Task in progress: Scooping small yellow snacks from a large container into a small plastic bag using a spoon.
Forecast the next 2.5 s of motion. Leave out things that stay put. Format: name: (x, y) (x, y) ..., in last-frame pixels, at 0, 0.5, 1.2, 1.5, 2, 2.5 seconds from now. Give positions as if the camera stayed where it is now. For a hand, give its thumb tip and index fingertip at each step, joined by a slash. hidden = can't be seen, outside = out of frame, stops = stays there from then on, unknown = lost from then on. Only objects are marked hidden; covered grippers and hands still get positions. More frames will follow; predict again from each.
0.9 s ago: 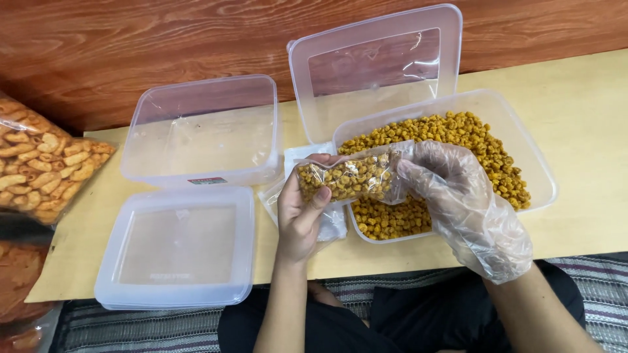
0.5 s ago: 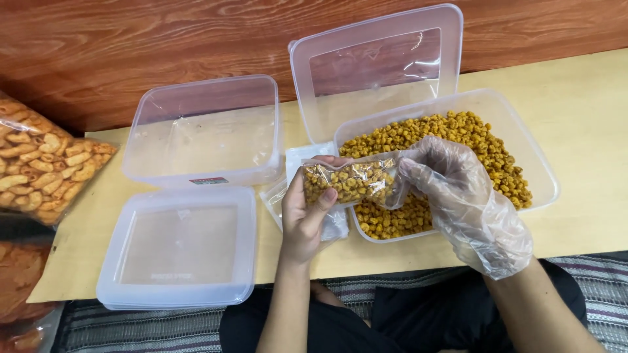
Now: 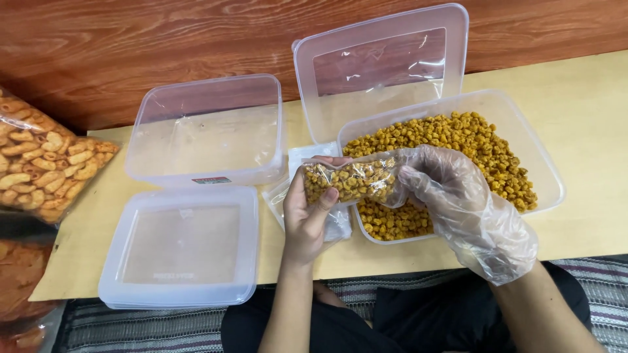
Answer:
small clear plastic bag of yellow snacks: (353, 179) (354, 172) (357, 172) (360, 170) (374, 172) (374, 164)
left hand: (337, 187)/(336, 159) (331, 184)/(325, 157) (350, 204)/(330, 171) (356, 204)/(334, 169) (326, 191)/(341, 185) (318, 186)/(338, 176)
right hand: (392, 172)/(387, 176) (390, 177)/(387, 186) (403, 175)/(393, 176) (402, 164)/(395, 164) (419, 152)/(410, 168) (419, 148)/(416, 173)

